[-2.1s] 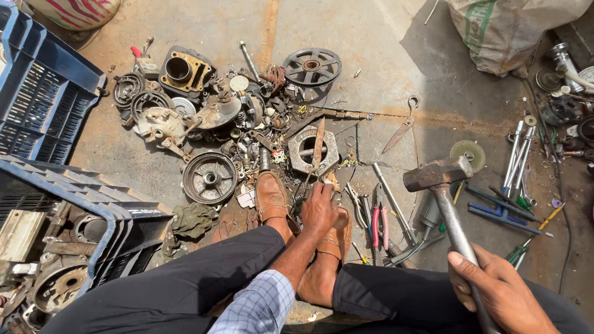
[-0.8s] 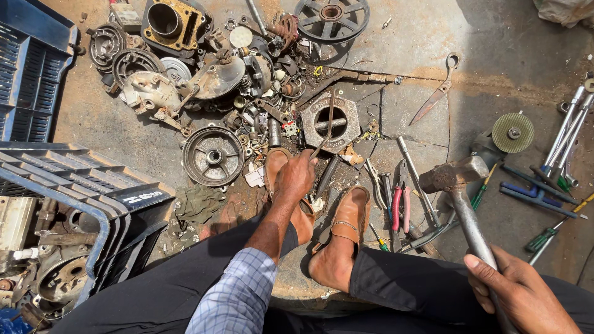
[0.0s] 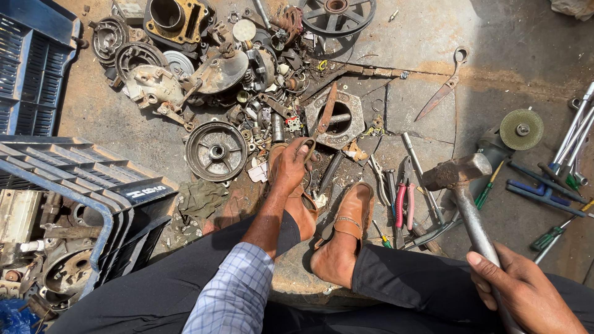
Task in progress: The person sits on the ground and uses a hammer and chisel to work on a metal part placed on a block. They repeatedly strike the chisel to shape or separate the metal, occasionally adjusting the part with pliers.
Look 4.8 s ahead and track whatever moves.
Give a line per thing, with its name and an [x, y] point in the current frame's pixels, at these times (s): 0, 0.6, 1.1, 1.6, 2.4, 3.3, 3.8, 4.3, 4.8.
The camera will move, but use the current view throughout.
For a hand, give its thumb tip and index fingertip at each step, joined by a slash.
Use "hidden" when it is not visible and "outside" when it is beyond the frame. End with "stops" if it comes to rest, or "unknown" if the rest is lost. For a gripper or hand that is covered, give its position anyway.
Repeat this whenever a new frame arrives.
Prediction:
metal-handled hammer: [473, 221] [472, 218] [472, 220] [470, 220] [468, 219] [464, 220] [456, 224] [378, 175] [361, 137]
rusty scissor half: [324, 119] [321, 120] [317, 119] [317, 115] [314, 116] [321, 111] [334, 111] [335, 109] [330, 111]
left hand: [307, 145]/[314, 142] [310, 143]/[312, 143] [314, 151]/[307, 141] [311, 143]/[306, 143] [309, 145]/[312, 148] [323, 143]/[307, 131] [321, 150]/[309, 136] [318, 147]/[310, 133] [319, 147]/[308, 131]
right hand: [470, 250]/[477, 266] [474, 253]/[479, 268] [474, 254]/[483, 271] [470, 254]/[481, 271] [471, 253]/[481, 271] [465, 254]/[475, 270] [447, 245]/[461, 268] [378, 184]/[380, 201] [362, 150]/[366, 164]

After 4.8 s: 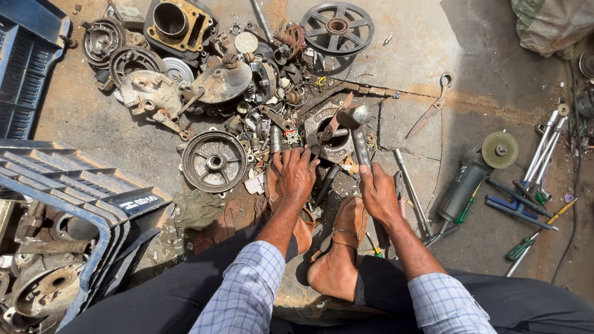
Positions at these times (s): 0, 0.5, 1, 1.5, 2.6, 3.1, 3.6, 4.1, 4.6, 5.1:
metal-handled hammer: [362, 153] [366, 146] [359, 145] [352, 155] [375, 189] [349, 162] [359, 171] [362, 187] [505, 214] [461, 214]
rusty scissor half: [330, 127] [329, 128] [326, 125] [325, 123] [326, 126] [332, 124] [301, 117] [302, 118] [321, 126] [333, 135]
left hand: [318, 162]/[308, 145] [313, 164]/[305, 149] [328, 165]/[303, 149] [307, 157]/[294, 138] [313, 166]/[305, 147] [306, 156]/[288, 135] [310, 167]/[297, 143] [313, 162]/[295, 144] [305, 167]/[300, 150] [312, 170]/[301, 148]
right hand: [364, 166]/[365, 179] [368, 158]/[369, 173] [361, 157]/[364, 167] [351, 164]/[361, 173] [376, 194]/[371, 211] [352, 168]/[363, 174] [360, 176]/[366, 181] [364, 185]/[354, 198] [505, 214]/[491, 240] [463, 217]/[462, 242]

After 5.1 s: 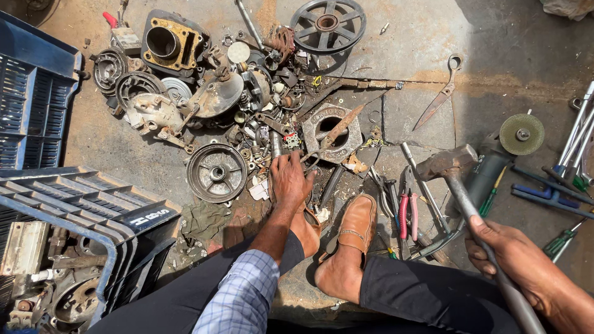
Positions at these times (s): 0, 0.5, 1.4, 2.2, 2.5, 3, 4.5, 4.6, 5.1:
metal-handled hammer: [469, 212] [446, 224] [442, 227] [443, 230] [444, 234] [436, 239] [409, 231] [403, 227] [391, 218]
dark steel chisel: [330, 186] [330, 186] [330, 186] [330, 186] [330, 186] [331, 179] [292, 116] [258, 146] outside
left hand: [313, 172]/[300, 152] [316, 170]/[302, 156] [317, 166]/[302, 155] [323, 169]/[306, 158] [323, 169]/[304, 158] [337, 189]/[330, 182] [329, 144]/[306, 146] [297, 173]/[259, 183] outside
right hand: [471, 216]/[471, 243] [443, 235]/[459, 264] [436, 240]/[455, 265] [436, 242]/[455, 266] [433, 244]/[452, 267] [428, 252]/[444, 267] [394, 234]/[401, 240] [385, 228]/[390, 233] [376, 215]/[377, 218]

